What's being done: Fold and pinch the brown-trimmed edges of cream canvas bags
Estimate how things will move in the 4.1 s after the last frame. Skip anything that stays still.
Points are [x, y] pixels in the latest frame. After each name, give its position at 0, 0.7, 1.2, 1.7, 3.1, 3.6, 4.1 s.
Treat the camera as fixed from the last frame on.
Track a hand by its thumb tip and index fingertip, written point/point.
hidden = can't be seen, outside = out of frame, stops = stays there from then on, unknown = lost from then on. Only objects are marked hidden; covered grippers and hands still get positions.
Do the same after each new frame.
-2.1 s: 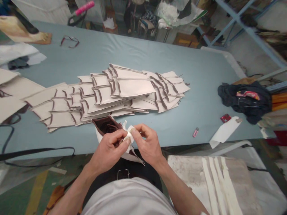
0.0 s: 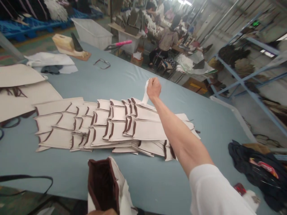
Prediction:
cream canvas bag with brown lining: hidden hidden [99, 198] [83, 190] hidden hidden hidden
bunch of white tape strips: hidden hidden [94, 190] [93, 200] hidden hidden hidden
white tape strip: [146, 93] [136, 111] [133, 121] stops
white tape strip: hidden hidden hidden hidden [126, 135] [124, 81] [113, 113]
right hand: [152, 78]/[150, 81] [132, 119]/[131, 122] [131, 145]/[130, 136] [96, 205]/[84, 204] [134, 78]/[133, 82] [127, 74]/[125, 80] [115, 127]/[117, 132]

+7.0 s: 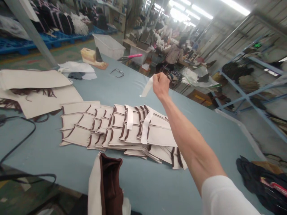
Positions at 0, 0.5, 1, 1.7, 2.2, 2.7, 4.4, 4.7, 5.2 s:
cream canvas bag with brown lining: hidden hidden [92, 179] [95, 186] [93, 190] [95, 186] [95, 176] [93, 173] [81, 181]
bunch of white tape strips: hidden hidden [109, 194] [106, 205] [109, 198] [115, 194] [110, 194] [99, 187] [93, 188]
white tape strip: [147, 87] [144, 106] [136, 121] [136, 127] stops
white tape strip: hidden hidden hidden hidden hidden hidden [114, 112] [116, 126] [113, 139]
right hand: [155, 75]/[154, 79] [148, 102]/[148, 105] [134, 135]/[134, 139] [113, 205]/[105, 205] [116, 206]/[108, 203] [120, 195]/[113, 197] [123, 119]/[123, 121] [116, 142]/[115, 142] [120, 170]/[118, 169]

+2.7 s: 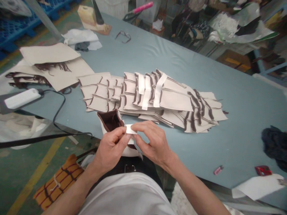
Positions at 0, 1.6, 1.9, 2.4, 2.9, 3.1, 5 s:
cream canvas bag with brown lining: [114, 127] [115, 127] [113, 124] [104, 124] [103, 132] [103, 134] hidden
bunch of white tape strips: [130, 132] [128, 138] [119, 133] [114, 130] [114, 139] [115, 143] hidden
white tape strip: hidden [124, 71] [127, 89] [127, 98] stops
left hand: [131, 133]/[132, 139] [122, 138]/[124, 146] [115, 133]/[118, 141] [110, 126]/[115, 133] [117, 140]/[120, 142] [119, 145]/[122, 145] unknown
right hand: [135, 132]/[129, 132] [132, 80]/[133, 84] [128, 105]/[128, 105] [134, 121]/[132, 120] [120, 141]/[112, 139] [122, 144]/[113, 141] [154, 33]/[152, 40]

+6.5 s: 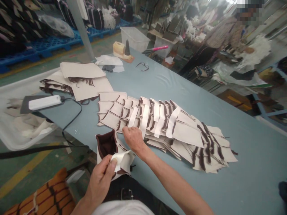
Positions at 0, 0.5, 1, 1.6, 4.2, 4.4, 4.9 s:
cream canvas bag with brown lining: [112, 152] [114, 166] [130, 177] [129, 183] [100, 158] [101, 158] [102, 163]
bunch of white tape strips: [119, 161] [117, 163] [140, 186] [141, 194] [116, 162] [116, 163] [110, 166]
white tape strip: hidden hidden hidden hidden [117, 110] [116, 117] [117, 119]
left hand: [116, 159]/[117, 168] [117, 159]/[118, 166] [140, 180]/[135, 191] [143, 194]/[142, 188] [113, 162]/[114, 176] [114, 164]/[114, 178] [111, 162]/[112, 175]
right hand: [122, 133]/[125, 132] [139, 149]/[137, 148] [147, 183]/[139, 180] [150, 192]/[141, 192] [115, 116]/[116, 119] [109, 129]/[110, 132] [122, 140]/[118, 139]

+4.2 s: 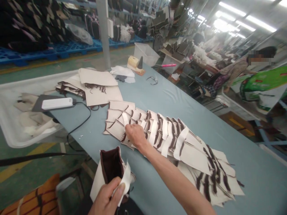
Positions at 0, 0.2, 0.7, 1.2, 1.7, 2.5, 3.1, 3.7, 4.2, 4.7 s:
cream canvas bag with brown lining: [110, 174] [111, 174] [114, 182] [137, 187] [138, 191] [122, 173] [139, 170] [113, 157] [94, 155] [96, 148]
bunch of white tape strips: [126, 181] [125, 183] [122, 187] [146, 198] [149, 200] [129, 172] [148, 176] [117, 172] [98, 180] [102, 161]
white tape strip: [126, 119] [123, 126] [124, 130] stops
white tape strip: hidden hidden hidden hidden hidden hidden hidden [168, 135] [163, 99] [148, 101]
left hand: [124, 182]/[122, 198] [125, 184]/[121, 200] [125, 184]/[121, 196] [146, 188]/[139, 201] [153, 205]/[152, 198] [130, 178]/[128, 182] [147, 177]/[142, 191] [114, 171]/[110, 187] [86, 182]/[84, 196] [95, 162]/[92, 173]
right hand: [126, 128]/[126, 131] [117, 141]/[118, 143] [133, 156]/[128, 153] [153, 197]/[148, 194] [157, 195]/[150, 195] [133, 170]/[128, 168] [153, 177]/[147, 178] [182, 119]/[179, 128] [176, 88]/[174, 95] [151, 99]/[149, 104]

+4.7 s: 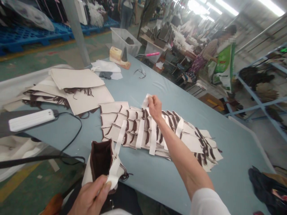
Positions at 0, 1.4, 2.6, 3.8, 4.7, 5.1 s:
cream canvas bag with brown lining: [103, 164] [109, 163] [119, 167] [109, 159] [99, 172] [97, 165]
bunch of white tape strips: [114, 176] [120, 184] [130, 172] [127, 163] [120, 189] [118, 179]
white tape strip: [146, 102] [134, 123] stops
white tape strip: hidden hidden hidden [143, 141] [136, 92] [116, 113]
left hand: [107, 180]/[107, 192] [130, 164]/[128, 164] [130, 177]/[126, 185] [124, 163]/[119, 177] [114, 199]/[114, 210] [114, 181]/[112, 195]
right hand: [148, 99]/[147, 104] [123, 178]/[116, 175] [135, 167]/[128, 167] [147, 132]/[145, 140] [141, 83]/[139, 89] [107, 122]/[109, 119]

